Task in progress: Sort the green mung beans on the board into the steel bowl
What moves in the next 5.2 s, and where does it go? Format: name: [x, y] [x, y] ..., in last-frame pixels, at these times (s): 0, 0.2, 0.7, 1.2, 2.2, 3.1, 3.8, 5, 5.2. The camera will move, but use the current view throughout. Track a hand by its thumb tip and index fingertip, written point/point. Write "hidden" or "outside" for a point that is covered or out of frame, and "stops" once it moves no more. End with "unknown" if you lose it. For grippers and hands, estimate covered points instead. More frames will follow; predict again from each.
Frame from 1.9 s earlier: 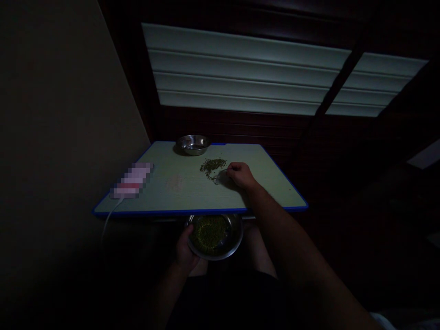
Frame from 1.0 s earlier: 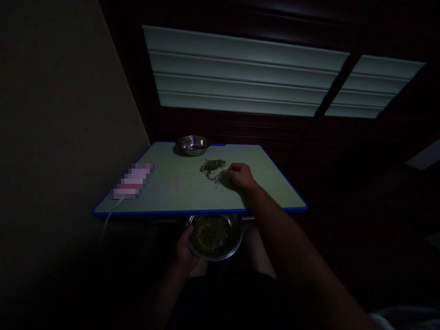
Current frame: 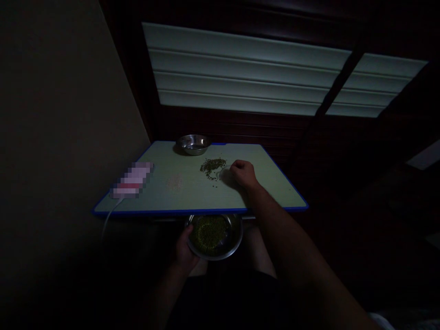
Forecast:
right hand: [232, 169]/[230, 172] [233, 169]/[231, 172] [232, 170]/[231, 173] [230, 173]/[229, 175] [229, 172]/[229, 174] [227, 173]/[228, 176] [230, 170]/[229, 173] [224, 173]/[224, 176] [223, 173]/[224, 177]

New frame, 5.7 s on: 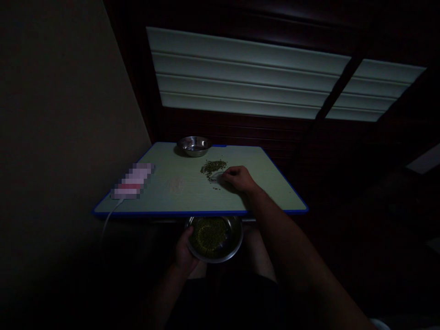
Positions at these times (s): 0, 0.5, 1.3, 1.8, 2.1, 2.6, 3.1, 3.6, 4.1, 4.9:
clear plastic spoon: [218, 177] [219, 178] [211, 185] [224, 187] [215, 192] [207, 203] [224, 172] [220, 176] [220, 178] [222, 182]
small bunch of green mung beans: [217, 189] [217, 189] [215, 190] [222, 200] [222, 201] hidden hidden hidden hidden hidden
right hand: [223, 176]/[223, 179] [225, 176]/[226, 179] [217, 182]/[219, 183] [229, 188]/[232, 188] [224, 194]/[226, 195] [219, 206]/[220, 206] [230, 170]/[231, 170] [226, 175]/[227, 176] [227, 176]/[229, 177] [229, 179]/[229, 181]

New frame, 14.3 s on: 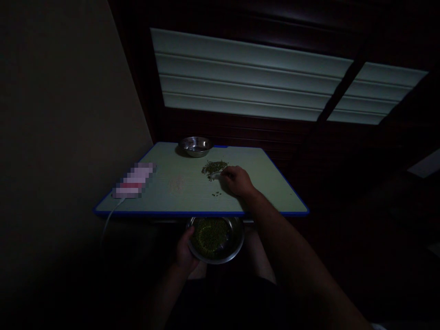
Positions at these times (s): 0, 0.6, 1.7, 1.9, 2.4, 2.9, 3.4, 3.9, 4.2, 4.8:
clear plastic spoon: [215, 177] [222, 179] [220, 179] [220, 180] [220, 181] [216, 181] [214, 187] [208, 187] [207, 194] [220, 192]
small bunch of green mung beans: [216, 193] [216, 193] [216, 193] [216, 193] [216, 193] [216, 193] [215, 193] [213, 194] [214, 197] [221, 203]
right hand: [224, 178]/[220, 176] [229, 177]/[226, 177] [227, 177]/[227, 179] [228, 178]/[227, 180] [227, 179]/[226, 181] [223, 180]/[223, 182] [222, 185]/[223, 186] [217, 186]/[213, 183] [215, 192]/[213, 190] [229, 196]/[231, 195]

